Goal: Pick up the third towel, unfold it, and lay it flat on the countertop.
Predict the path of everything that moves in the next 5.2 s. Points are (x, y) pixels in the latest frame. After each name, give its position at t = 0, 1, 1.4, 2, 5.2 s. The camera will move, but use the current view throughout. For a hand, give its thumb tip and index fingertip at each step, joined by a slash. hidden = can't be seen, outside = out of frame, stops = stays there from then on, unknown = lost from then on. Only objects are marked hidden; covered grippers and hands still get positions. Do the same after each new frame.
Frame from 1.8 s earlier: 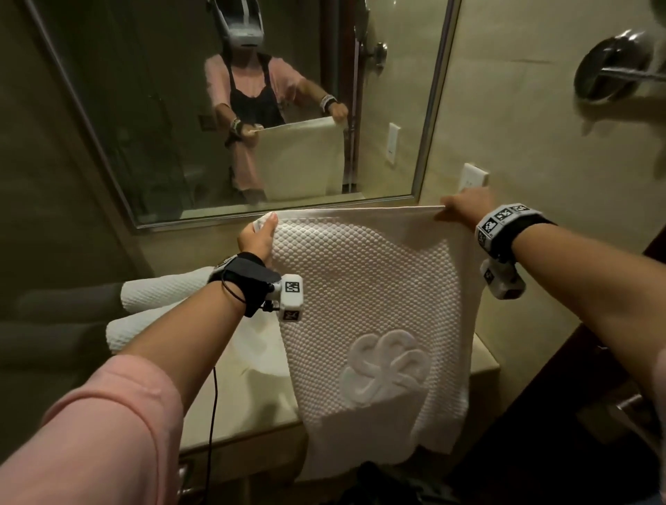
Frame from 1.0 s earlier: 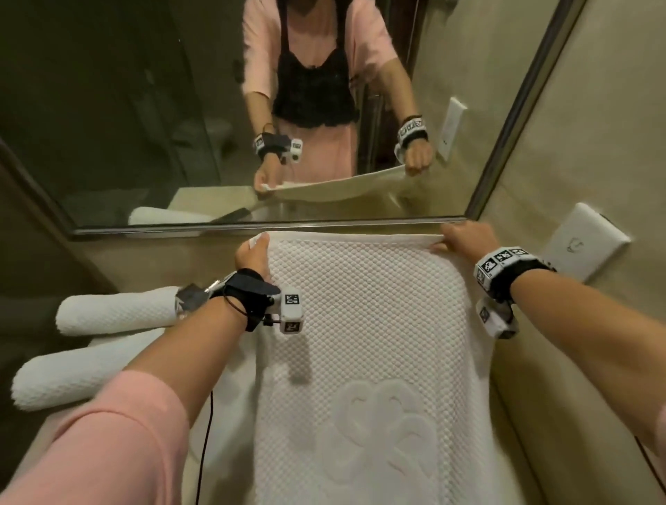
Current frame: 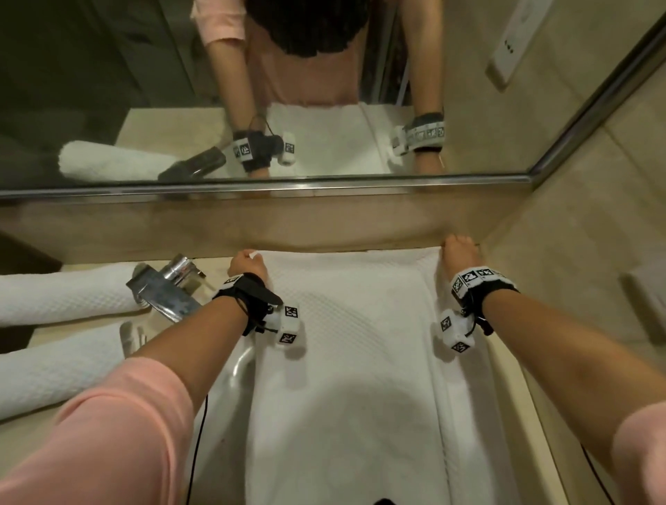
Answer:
white textured towel with flower emblem: (364, 401) (368, 415) (369, 411) (371, 392) hidden
right hand: (449, 253)/(449, 245) (463, 322)/(480, 322) (468, 304)/(472, 314) (444, 259)/(443, 259) unknown

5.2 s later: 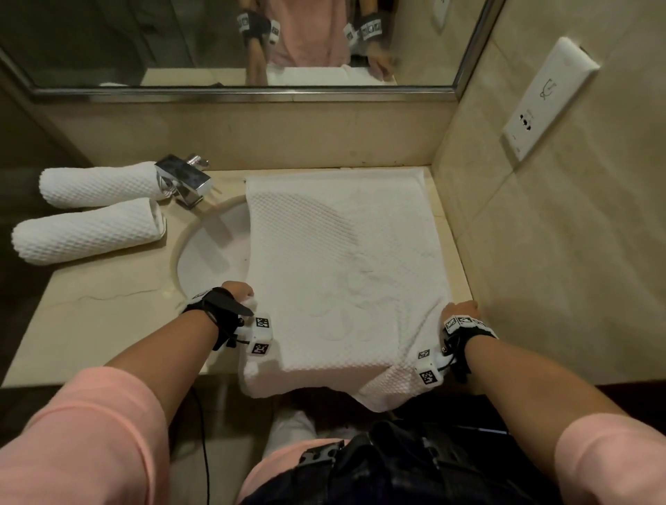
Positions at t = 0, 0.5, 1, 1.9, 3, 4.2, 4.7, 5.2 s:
white textured towel with flower emblem: hidden hidden (342, 285) (348, 293) (341, 292) (331, 257) (329, 262) (336, 257)

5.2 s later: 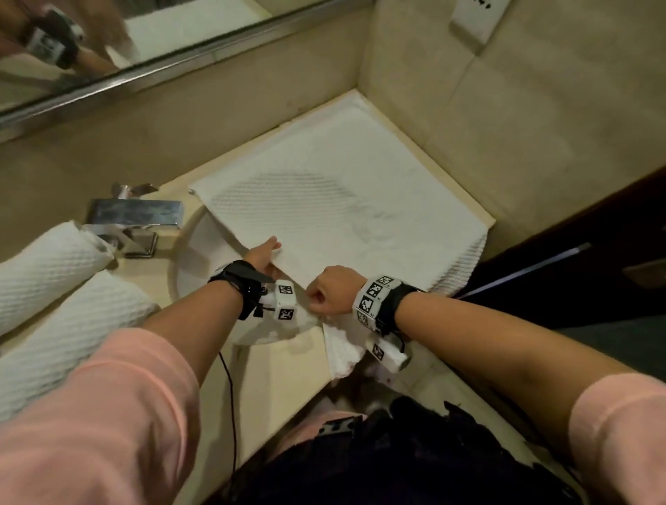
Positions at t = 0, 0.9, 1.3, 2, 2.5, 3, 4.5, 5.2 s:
white textured towel with flower emblem: (359, 213) (391, 213) (410, 201) (393, 203) (383, 204) (378, 199) (379, 189) (378, 195)
left hand: (281, 240)/(287, 248) (320, 151)/(304, 118) (352, 101)/(334, 72) unknown
right hand: (310, 306)/(323, 304) (452, 257)/(434, 247) (473, 197)/(469, 201) unknown

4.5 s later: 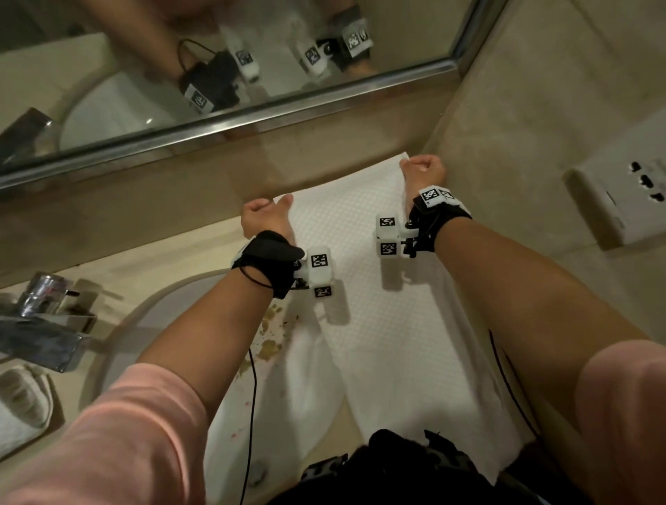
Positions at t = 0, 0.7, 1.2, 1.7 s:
white textured towel with flower emblem: (393, 318) (391, 318) (385, 327) (392, 349)
left hand: (293, 194)/(271, 202) (287, 205)/(275, 215) (306, 265)/(295, 271) (328, 343)/(325, 337)
right hand: (401, 162)/(410, 161) (406, 180)/(404, 176) (442, 264)/(440, 258) (474, 355)/(492, 344)

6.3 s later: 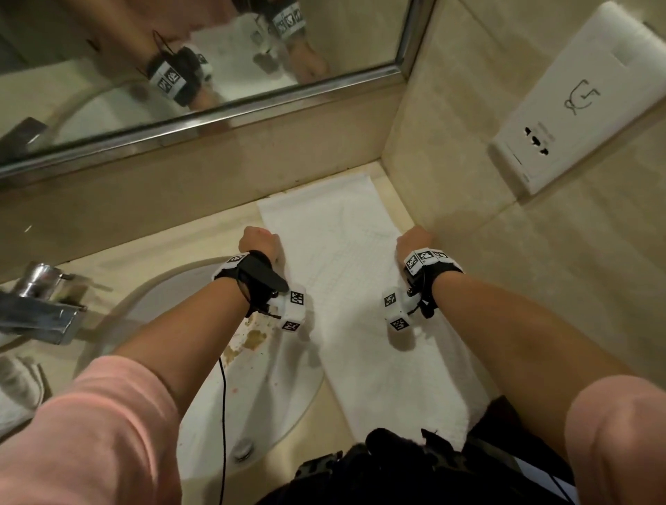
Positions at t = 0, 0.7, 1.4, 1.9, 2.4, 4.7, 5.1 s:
white textured towel with flower emblem: (364, 307) (363, 302) (362, 293) (363, 304) (354, 317) (368, 379) (365, 378)
left hand: (274, 238)/(271, 240) (271, 225)/(263, 220) (263, 219)/(262, 216) (264, 227)/(267, 216) (290, 259)/(281, 257) (301, 456)/(288, 437) (312, 461)/(297, 453)
right hand: (408, 241)/(402, 239) (374, 189)/(380, 189) (367, 175)/(367, 175) (373, 216)/(376, 202) (430, 314)/(429, 296) (442, 446)/(440, 457) (441, 452)/(438, 464)

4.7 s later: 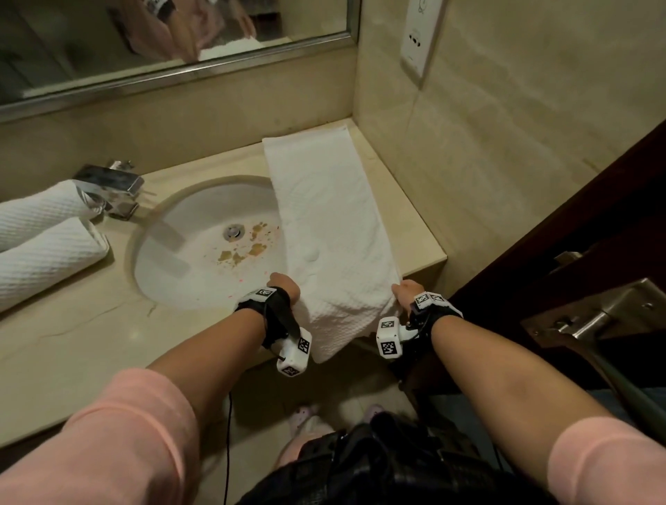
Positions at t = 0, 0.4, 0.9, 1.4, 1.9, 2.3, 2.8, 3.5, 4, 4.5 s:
left hand: (287, 290)/(279, 286) (295, 293)/(285, 292) (299, 294)/(284, 293) (299, 294)/(287, 295) (298, 294)/(287, 297) (299, 294)/(286, 298) (296, 295)/(284, 301) (298, 284)/(287, 296) (294, 284)/(289, 289) (290, 232)/(285, 236)
right hand: (394, 287)/(393, 295) (395, 295)/(393, 305) (408, 299)/(407, 312) (401, 296)/(397, 296) (397, 288)/(401, 301) (402, 306)/(411, 313) (406, 303)/(408, 307) (394, 262)/(400, 272) (393, 255)/(392, 258) (371, 211)/(380, 212)

